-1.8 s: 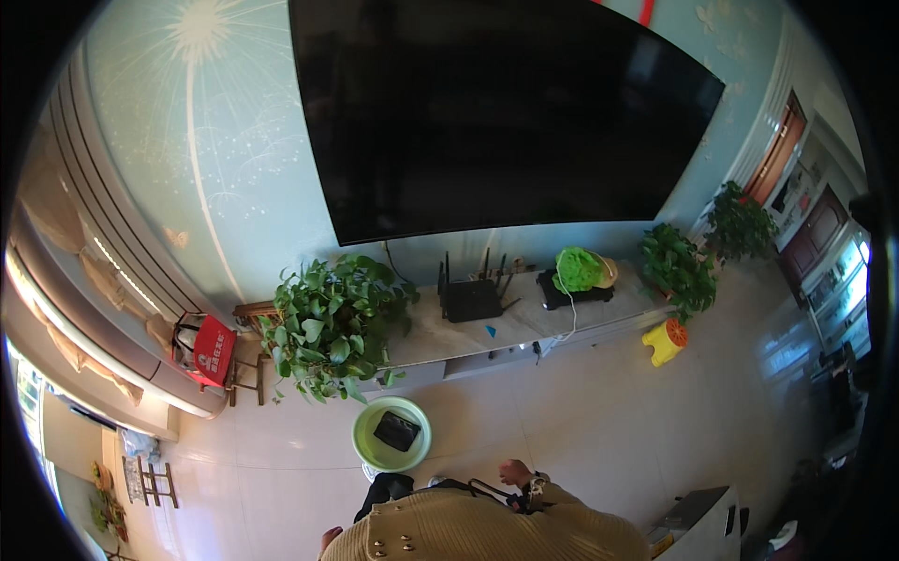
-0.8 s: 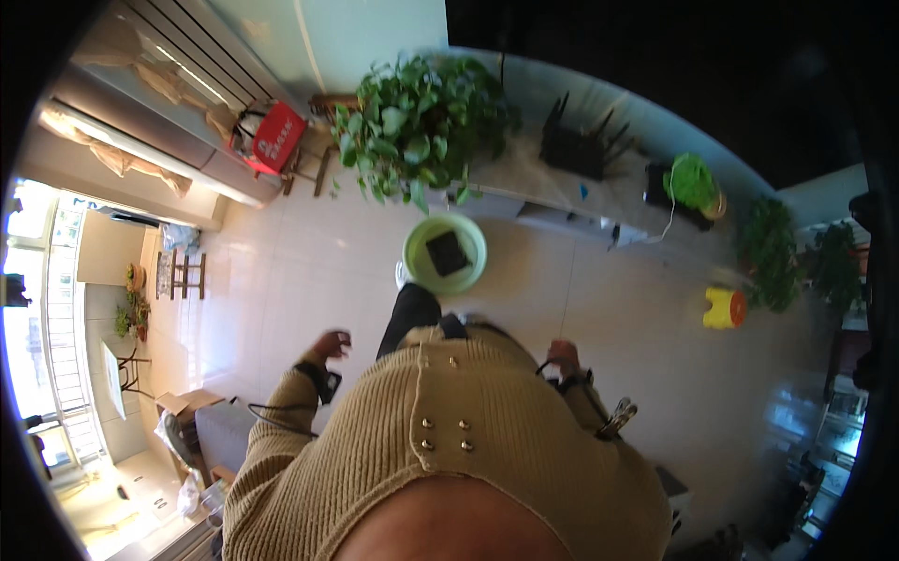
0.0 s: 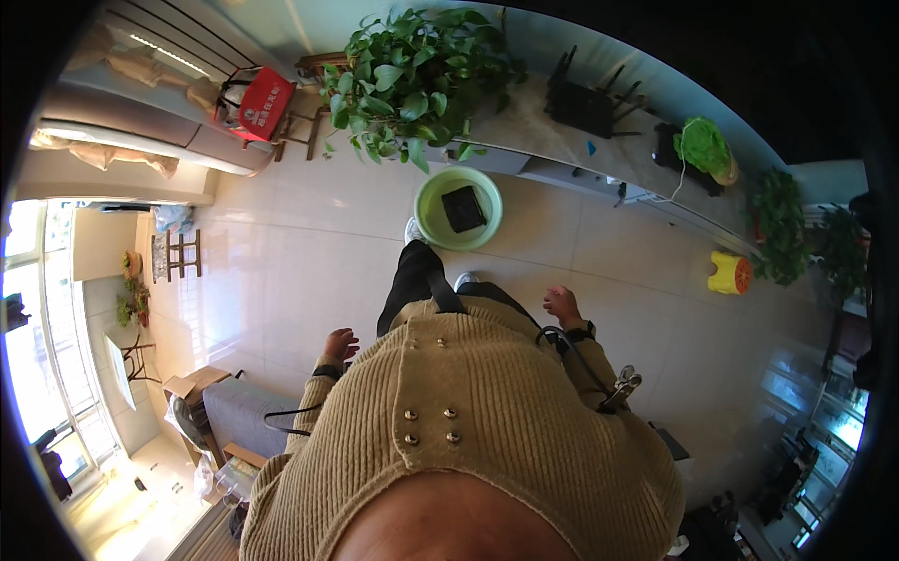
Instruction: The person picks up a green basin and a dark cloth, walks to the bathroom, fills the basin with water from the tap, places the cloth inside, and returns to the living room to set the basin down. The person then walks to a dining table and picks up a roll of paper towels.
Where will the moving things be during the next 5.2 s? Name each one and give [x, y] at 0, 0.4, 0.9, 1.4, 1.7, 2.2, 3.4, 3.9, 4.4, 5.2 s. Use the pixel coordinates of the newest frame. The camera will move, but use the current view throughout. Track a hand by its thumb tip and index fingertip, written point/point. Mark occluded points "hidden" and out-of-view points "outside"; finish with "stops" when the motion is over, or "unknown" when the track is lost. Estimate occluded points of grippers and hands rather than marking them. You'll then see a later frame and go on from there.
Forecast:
left hand: [351, 330]/[352, 326] [356, 324]/[358, 320] [355, 335]/[358, 333] [351, 296]/[354, 293] [356, 304]/[362, 300] [434, 266]/[436, 261] [608, 283]/[601, 280] [621, 266]/[614, 264] [679, 270]/[673, 268] [752, 299]/[751, 297]
right hand: [548, 293]/[545, 290] [553, 313]/[552, 311] [545, 296]/[543, 298] [547, 327]/[541, 330] [517, 401]/[517, 397] [503, 430]/[503, 427] [584, 449]/[583, 445] [601, 442]/[602, 440] [681, 407]/[676, 407] [692, 415]/[692, 422]

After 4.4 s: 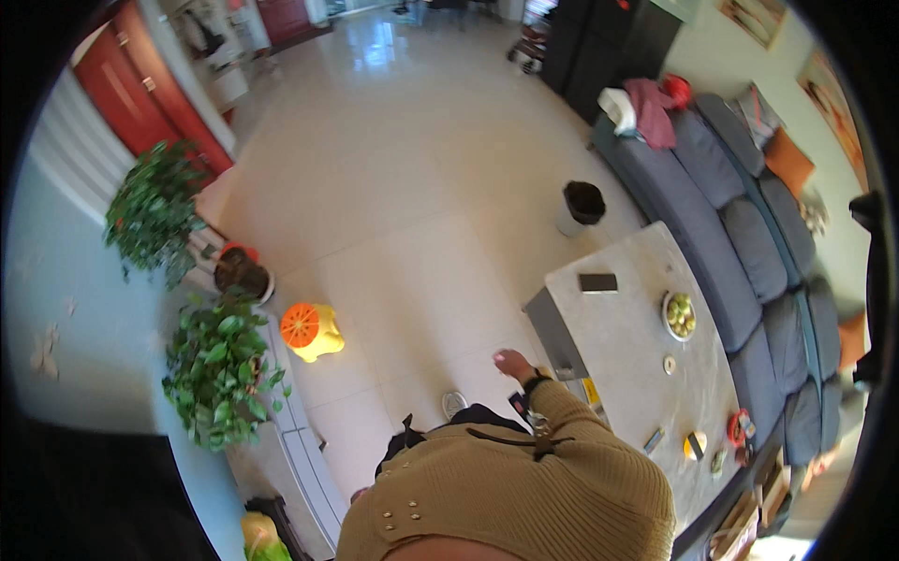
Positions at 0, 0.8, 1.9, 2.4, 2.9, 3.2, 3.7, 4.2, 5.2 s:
left hand: [365, 480]/[368, 482] [307, 309]/[305, 306] [305, 187]/[306, 193] [328, 89]/[329, 92] [318, 96]/[317, 100] [320, 84]/[319, 86] [350, 39]/[351, 42] [346, 41]/[346, 43] [370, 18]/[369, 20]
right hand: [493, 362]/[497, 365] [490, 310]/[498, 301] [420, 119]/[421, 124] [422, 116]/[419, 121] [406, 62]/[408, 64] [404, 50]/[404, 53] [405, 56]/[404, 58] [414, 22]/[414, 25] outside

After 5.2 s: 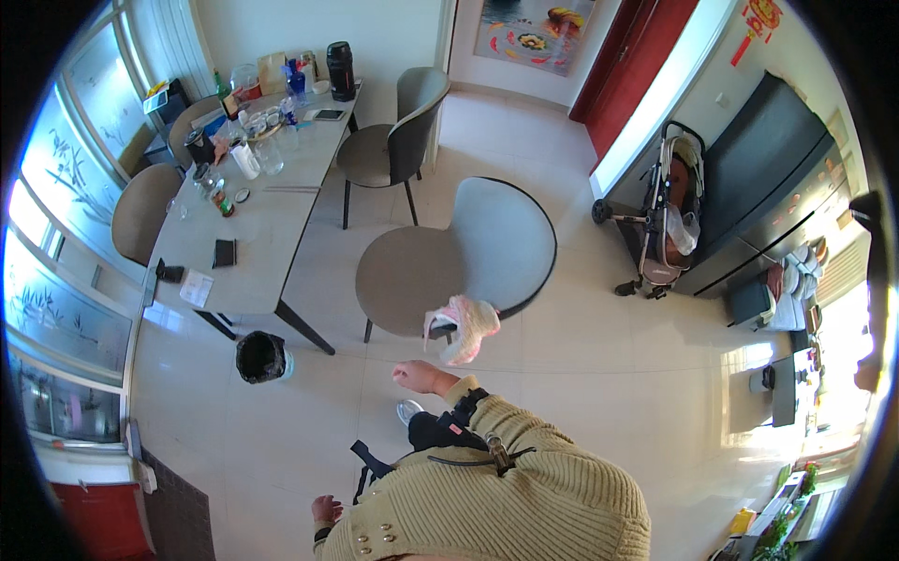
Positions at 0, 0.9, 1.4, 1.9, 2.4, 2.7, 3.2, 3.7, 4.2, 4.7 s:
white paper towel roll: [246, 161] [246, 161] [246, 161] [254, 169] [205, 180] [162, 316] [192, 359] [207, 323] [225, 296] [294, 187]
white paper towel sheet: hidden hidden hidden hidden hidden hidden hidden [185, 381] [198, 359] [200, 401]
left hand: [329, 495]/[332, 496] [272, 432]/[277, 433] [277, 453]/[282, 455] [292, 449]/[300, 451] [222, 369]/[225, 371] [165, 313]/[163, 310] [187, 368]/[189, 360] [168, 394]/[177, 388] [173, 378]/[184, 378] [186, 417]/[195, 415]
right hand: [397, 379]/[396, 377] [306, 268]/[310, 265] [259, 188]/[262, 172] [248, 165]/[250, 153] [222, 165]/[228, 168] [183, 293]/[183, 295] [194, 333]/[193, 353] [197, 301]/[191, 323] [220, 259]/[216, 275] [285, 176]/[293, 171]

